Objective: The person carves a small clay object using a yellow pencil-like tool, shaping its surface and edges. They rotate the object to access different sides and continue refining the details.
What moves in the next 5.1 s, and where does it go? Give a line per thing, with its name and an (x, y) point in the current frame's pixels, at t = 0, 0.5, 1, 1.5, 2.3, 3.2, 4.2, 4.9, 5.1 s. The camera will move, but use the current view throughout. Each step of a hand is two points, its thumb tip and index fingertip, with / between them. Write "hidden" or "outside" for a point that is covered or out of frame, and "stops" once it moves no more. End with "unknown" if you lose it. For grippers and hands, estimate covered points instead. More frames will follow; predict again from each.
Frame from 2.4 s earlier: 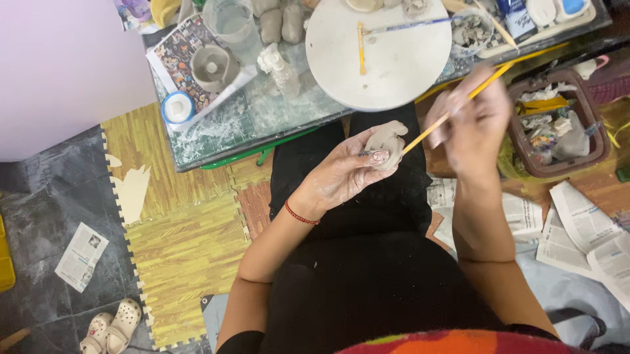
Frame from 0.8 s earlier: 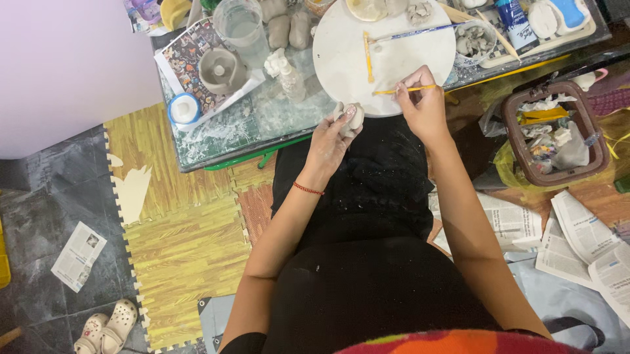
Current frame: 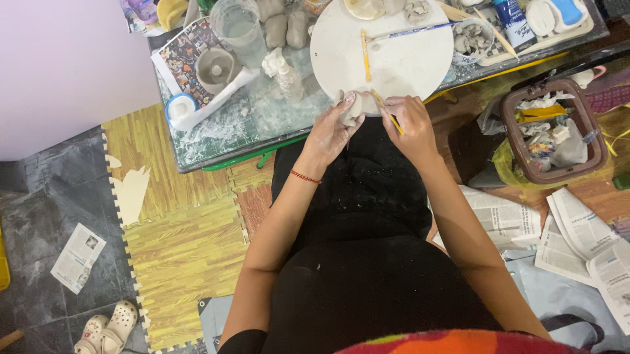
small grey clay figure: (360, 105) (366, 113) (388, 145) (387, 157) (387, 155) (386, 153) (385, 153) (380, 147) (380, 148)
long yellow paintbrush: (388, 112) (446, 95) (460, 132) (464, 116) (446, 127) (461, 136) (454, 136) (444, 163) (441, 156)
left hand: (348, 96)/(357, 93) (360, 105)/(364, 96) (382, 136)/(392, 123) (383, 147)/(394, 135) (381, 147)/(394, 133) (382, 147)/(391, 130) (382, 146)/(389, 131) (372, 139)/(381, 125) (374, 139)/(381, 125)
right hand: (381, 109)/(387, 109) (442, 87)/(442, 91) (455, 131)/(456, 131) (463, 117)/(460, 117) (444, 124)/(445, 126) (460, 133)/(458, 128) (448, 137)/(451, 128) (427, 161)/(432, 149) (423, 157)/(425, 160)

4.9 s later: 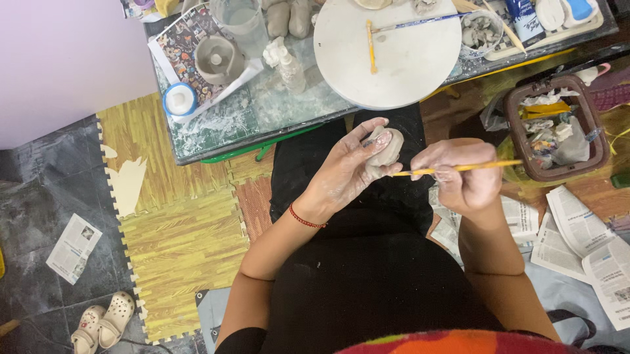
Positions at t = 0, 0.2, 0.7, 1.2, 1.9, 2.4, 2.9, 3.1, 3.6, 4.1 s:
small grey clay figure: (386, 147) (386, 148) (386, 148) (387, 150) (357, 146) (284, 133) (276, 141) (302, 159) (357, 210) (366, 219)
long yellow paintbrush: (456, 168) (452, 159) (467, 157) (478, 149) (431, 79) (391, 80) (355, 80) (341, 81) (460, 238) (455, 230)
left hand: (378, 138)/(388, 123) (379, 139)/(388, 123) (380, 139)/(389, 123) (382, 142)/(391, 125) (352, 139)/(356, 117) (276, 128)/(281, 115) (269, 138)/(273, 125) (291, 152)/(299, 143) (354, 204)/(353, 187) (369, 219)/(361, 194)
right hand: (437, 165)/(443, 152) (433, 161)/(434, 163) (460, 160)/(458, 151) (460, 154)/(468, 139) (412, 75)/(420, 71) unknown

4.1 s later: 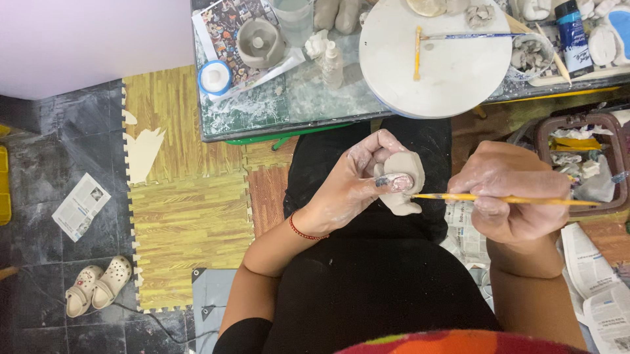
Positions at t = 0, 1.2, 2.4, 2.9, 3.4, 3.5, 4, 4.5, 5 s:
long yellow paintbrush: (506, 200) (515, 217) (512, 206) (489, 229) (496, 218) (505, 195) (486, 181) (503, 221) (508, 214)
left hand: (405, 183)/(400, 157) (406, 180)/(402, 159) (404, 184)/(402, 165) (406, 187)/(399, 161) (402, 185)/(390, 156) (402, 185)/(391, 160) (402, 182)/(397, 160) (405, 182)/(401, 163) (403, 185)/(406, 172)
right hand: (481, 202)/(493, 179) (464, 194)/(467, 196) (477, 205)/(485, 202) (455, 223)/(466, 216) (455, 210)/(466, 208) (470, 197)/(495, 187) (491, 176)/(498, 170) (501, 219)/(507, 207) (509, 214)/(474, 200)

